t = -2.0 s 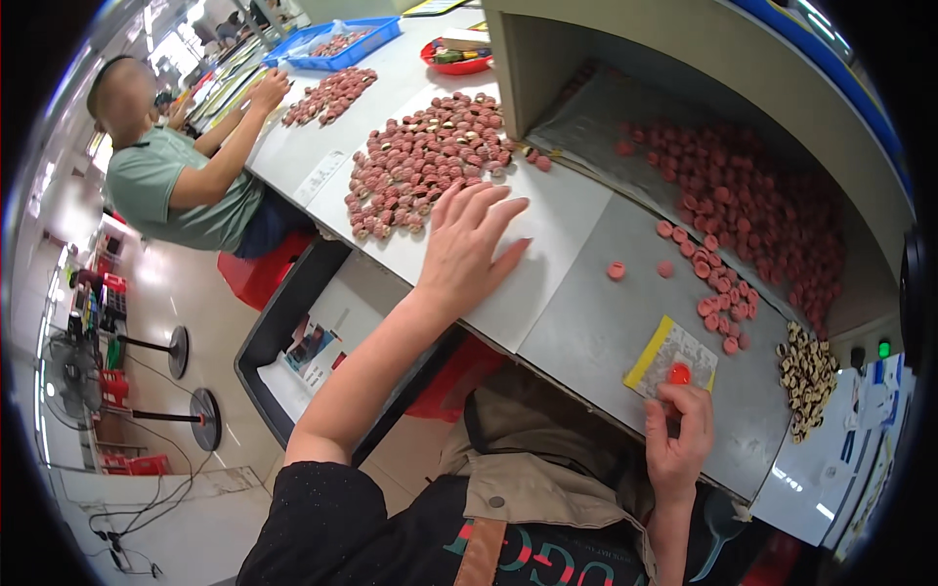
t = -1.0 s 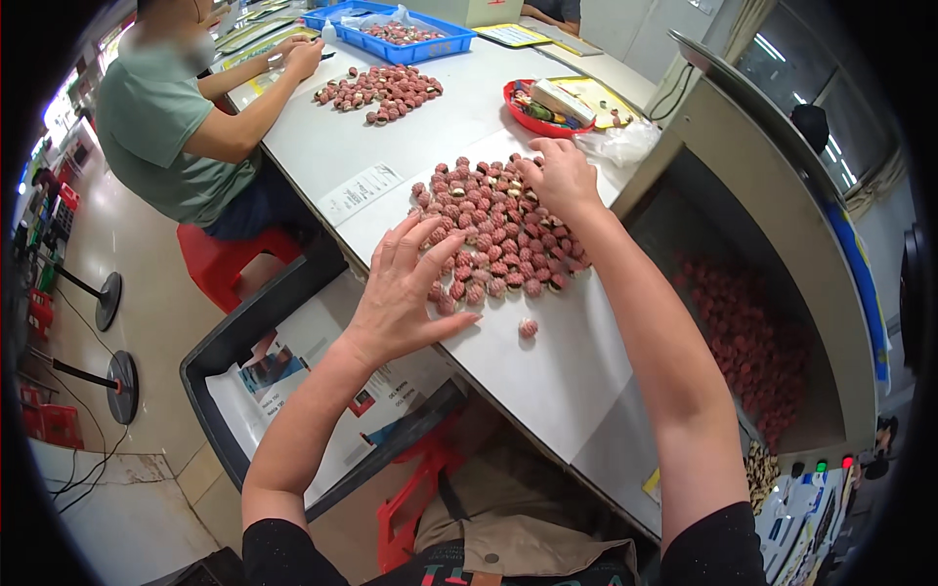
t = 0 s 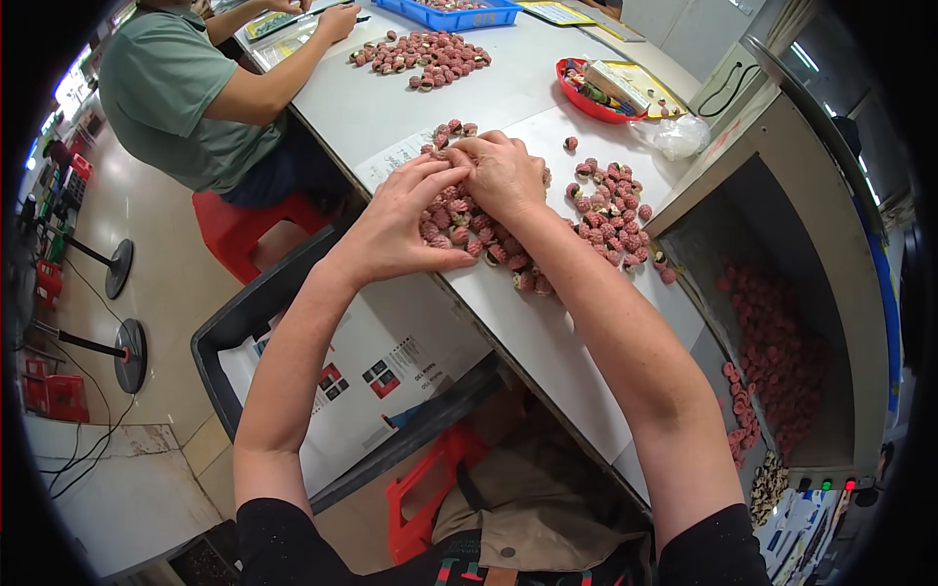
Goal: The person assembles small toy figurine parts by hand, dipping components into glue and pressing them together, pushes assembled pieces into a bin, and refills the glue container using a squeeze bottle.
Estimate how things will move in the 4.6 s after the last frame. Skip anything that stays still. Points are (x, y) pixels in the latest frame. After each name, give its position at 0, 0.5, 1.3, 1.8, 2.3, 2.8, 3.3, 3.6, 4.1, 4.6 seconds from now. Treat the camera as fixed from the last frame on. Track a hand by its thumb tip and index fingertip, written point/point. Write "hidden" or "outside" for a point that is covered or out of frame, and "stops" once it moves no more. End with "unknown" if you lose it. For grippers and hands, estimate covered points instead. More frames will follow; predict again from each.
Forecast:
large bunch of pink figurines: (466, 217) (384, 378) stops
small handful of pink figurines: hidden (459, 135) (548, 146) (444, 185) (348, 385) hidden hidden hidden hidden hidden
left hand: (459, 259)/(464, 169) (349, 269)/(344, 229) (491, 120)/(477, 109) (452, 133)/(460, 155) (361, 252)/(381, 244) (600, 339)/(617, 251) (600, 290)/(625, 237) (617, 280)/(627, 232) (642, 292)/(667, 253) (707, 412)/(735, 388)
right hand: (450, 153)/(454, 152) (360, 249)/(360, 244) (539, 127)/(543, 140) (433, 173)/(437, 167) (371, 340)/(374, 334) (680, 291)/(684, 273) (653, 289)/(653, 265) (742, 531)/(740, 517) (780, 515)/(785, 510) (783, 558)/(788, 568)

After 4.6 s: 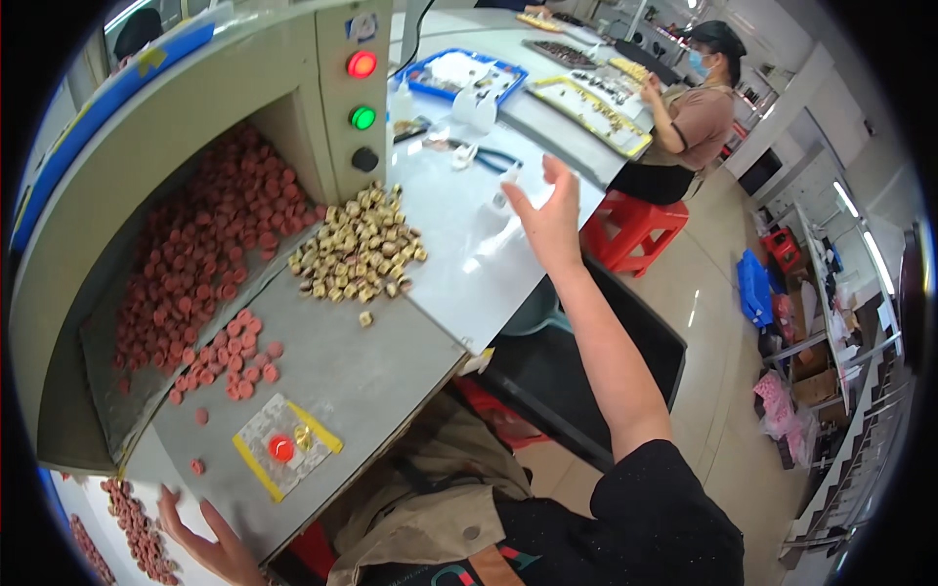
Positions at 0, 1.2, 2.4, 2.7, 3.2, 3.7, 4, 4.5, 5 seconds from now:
translucent glue squeeze bottle: (503, 199) (320, 440) (507, 192) (502, 209) stops
pink berry-shaped cap: (196, 467) (196, 467) (207, 486) (210, 490) (230, 484) (253, 477) stops
cream and brown figurine body: (365, 318) (365, 318) (365, 318) (365, 318) (341, 343) (316, 370) (305, 375) (287, 385) (276, 446)
left hand: (191, 509)/(161, 491) (234, 517)/(222, 502) (213, 469)/(210, 456) (202, 490)/(192, 472) (220, 536)/(207, 516) (227, 496)/(226, 467) (228, 498)/(228, 469) (220, 495)/(226, 467) (229, 497)/(231, 470)
right hand: (501, 190)/(535, 166) (334, 460)/(314, 429) (490, 204)/(518, 189) (430, 285)/(428, 260) (356, 342)/(345, 331) (323, 383)/(304, 366) (315, 382)/(299, 368) (299, 389)/(283, 371) (286, 442)/(268, 434)

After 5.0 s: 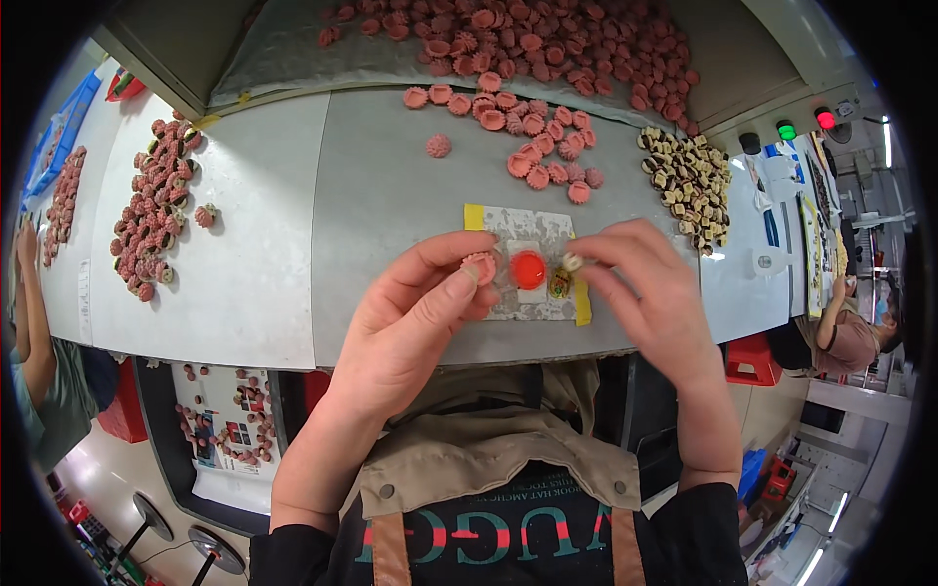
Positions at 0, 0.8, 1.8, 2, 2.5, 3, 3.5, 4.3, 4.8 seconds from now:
pink berry-shaped cap: (479, 268) (492, 269) (533, 330) (530, 328) (361, 232) (199, 144) stops
pink berry-shaped cap: (437, 145) (437, 145) (437, 145) (437, 145) (437, 145) (419, 189) (492, 271) (489, 268) (534, 281)
cream and brown figurine body: (572, 262) (536, 269) (567, 344) (566, 340) hidden hidden hidden hidden hidden
cream and brown figurine body: hidden hidden hidden hidden (682, 186) (662, 221) (613, 244) (529, 276) (548, 288)
left hand: (461, 269)/(478, 234) (476, 274)/(492, 243) (560, 366)/(548, 266) (563, 351)/(550, 274) (318, 182)/(317, 141) (444, 205)/(446, 177) (479, 279)/(500, 243) (467, 283)/(484, 241) (520, 288)/(533, 263)
right hand: (590, 271)/(582, 245) (552, 283)/(544, 257) (531, 350)/(557, 322) (538, 342)/(563, 325) (682, 198)/(689, 182) (664, 231)/(672, 222) (622, 262)/(622, 236) (546, 287)/(537, 267) (553, 306)/(558, 274)

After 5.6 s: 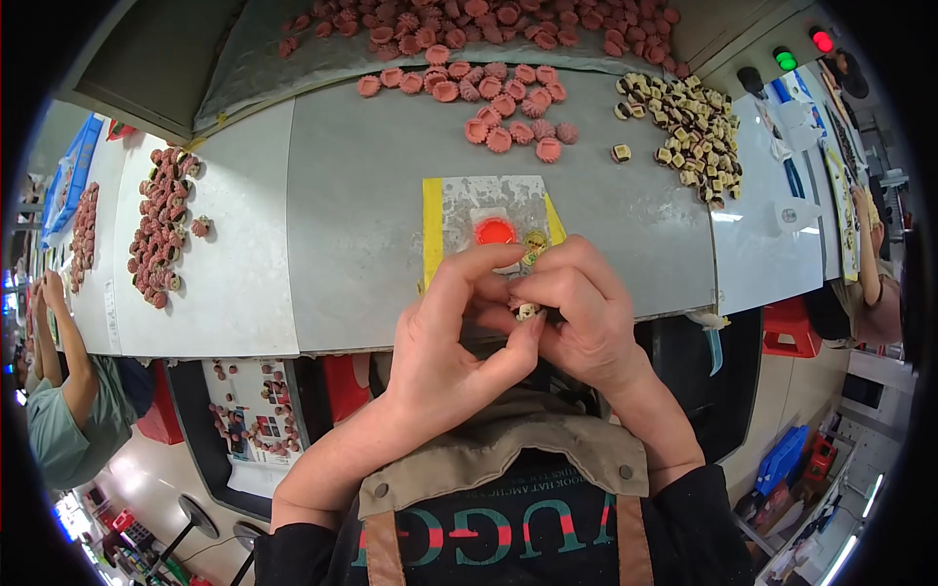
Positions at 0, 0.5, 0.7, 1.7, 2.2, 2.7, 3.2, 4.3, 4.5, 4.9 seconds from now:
pink berry-shaped cap: (519, 306) (273, 208) (206, 183) (206, 183) (206, 183) (206, 183) (206, 183) (206, 183) (206, 183) hidden
pink berry-shaped cap: (476, 130) (476, 130) (476, 130) (366, 190) (439, 236) (438, 241) (472, 250) (507, 307) (507, 307) (356, 245)
cream and brown figurine body: (620, 152) (620, 152) (615, 156) (603, 222) (595, 220) (493, 245) (496, 243) (516, 312) (517, 312) hidden
left hand: (530, 330)/(508, 245) (254, 204)/(246, 176) (383, 161)/(381, 118) (349, 202)/(364, 163) (379, 237)/(420, 204) (385, 254)/(410, 208) (418, 254)/(447, 228) (513, 328)/(488, 236) (515, 329)/(502, 248) (281, 176)/(276, 143)
right hand: (502, 315)/(520, 293) (633, 179)/(643, 146) (634, 164)/(628, 148) (616, 242)/(611, 213) (602, 234)/(595, 211) (499, 255)/(479, 232) (483, 262)/(482, 229) (483, 318)/(503, 281) (488, 320)/(506, 285) (637, 135)/(641, 106)

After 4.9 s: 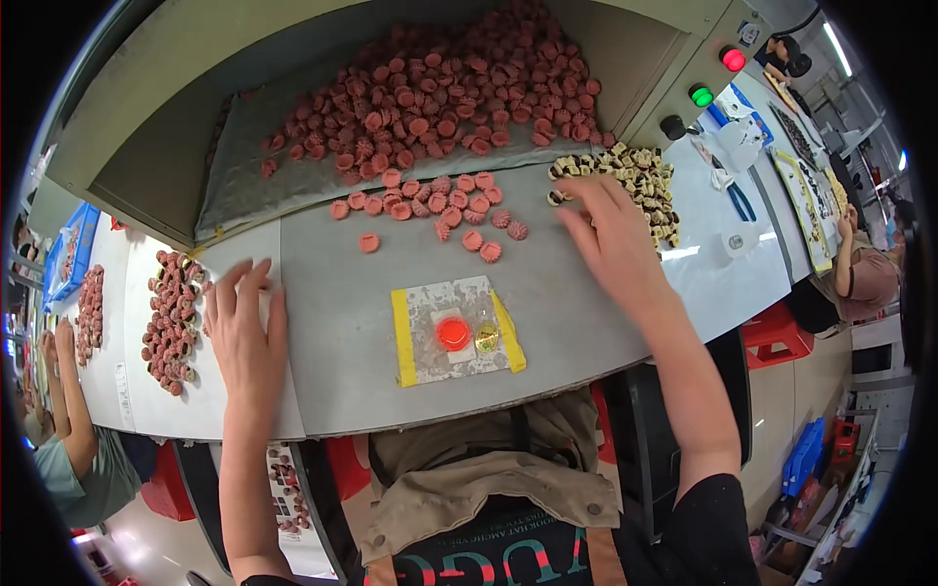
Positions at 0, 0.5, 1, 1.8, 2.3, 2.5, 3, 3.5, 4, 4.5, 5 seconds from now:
pink berry-shaped cap: (352, 345) (207, 288) (207, 288) (207, 288) (207, 288) (207, 288) (207, 288) (207, 288) hidden hidden hidden
pink berry-shaped cap: (369, 242) (358, 279) (399, 332) (397, 341) (408, 346) (409, 346) (448, 372) (460, 382) hidden hidden hidden
pink berry-shaped cap: (490, 252) (490, 252) (490, 252) (490, 252) (490, 252) (490, 252) (490, 252) (490, 252) (490, 252) (432, 285) (371, 320)
cream and brown figurine body: (557, 196) (554, 263) (547, 276) (436, 335) (392, 355) (396, 356) (438, 383) (458, 388) hidden hidden hidden
cream and brown figurine body: hidden hidden hidden hidden hidden hidden hidden hidden (595, 222) (542, 278) (545, 275)
left hand: (278, 293)/(271, 266) (365, 289)/(367, 269) (368, 347)/(382, 317) (364, 360)/(375, 318) (368, 355)/(395, 330) (376, 356)/(398, 332) (418, 379)/(414, 343) (462, 402)/(444, 352) (290, 313)/(284, 288) (482, 267)/(479, 247) (350, 332)/(362, 307)
right hand: (561, 221)/(561, 194) (570, 268)/(563, 253) (559, 281)/(552, 265) (456, 343)/(439, 328) (412, 357)/(400, 336) (401, 368)/(392, 346) (424, 395)/(422, 361) (458, 389)/(456, 374) (579, 235)/(582, 215) (551, 287)/(543, 264) (552, 285)/(549, 268)

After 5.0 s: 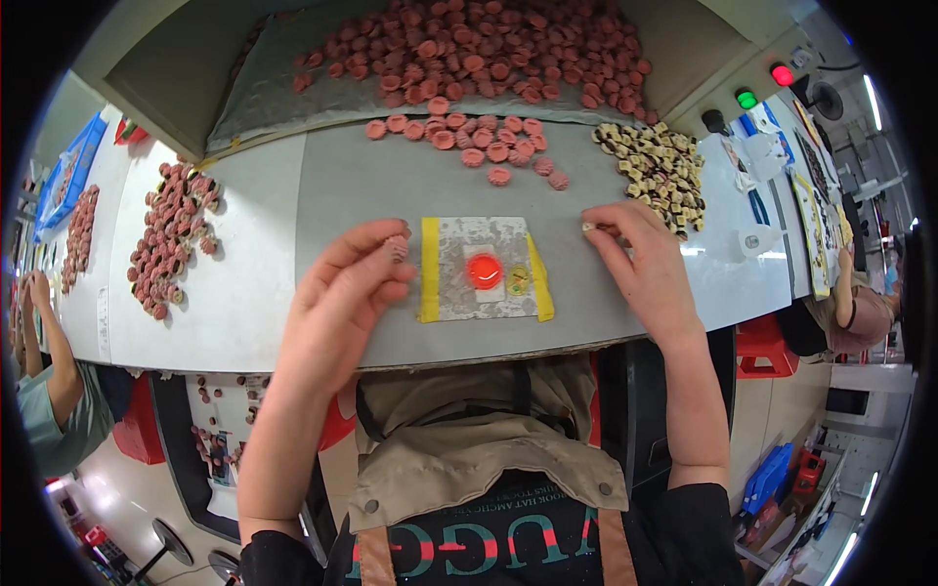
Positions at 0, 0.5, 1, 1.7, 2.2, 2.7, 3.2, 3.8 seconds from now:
pink berry-shaped cap: (397, 248) (433, 282) (436, 281) (460, 282) (475, 309) (486, 329) hidden hidden
cream and brown figurine body: (589, 227) (475, 277) (475, 275) (462, 281) (479, 315) (493, 329) hidden hidden
left hand: (382, 250)/(395, 228) (395, 279)/(424, 255) (399, 284)/(421, 257) (438, 290)/(449, 266) (457, 311)/(454, 270) (494, 345)/(470, 269) (312, 247)/(312, 224) (478, 183)/(480, 159)
right hand: (595, 238)/(594, 221) (493, 287)/(480, 265) (492, 283)/(481, 264) (469, 297)/(465, 270) (458, 333)/(465, 295) (470, 331)/(484, 308) (596, 224)/(601, 202) (593, 229)/(597, 217)

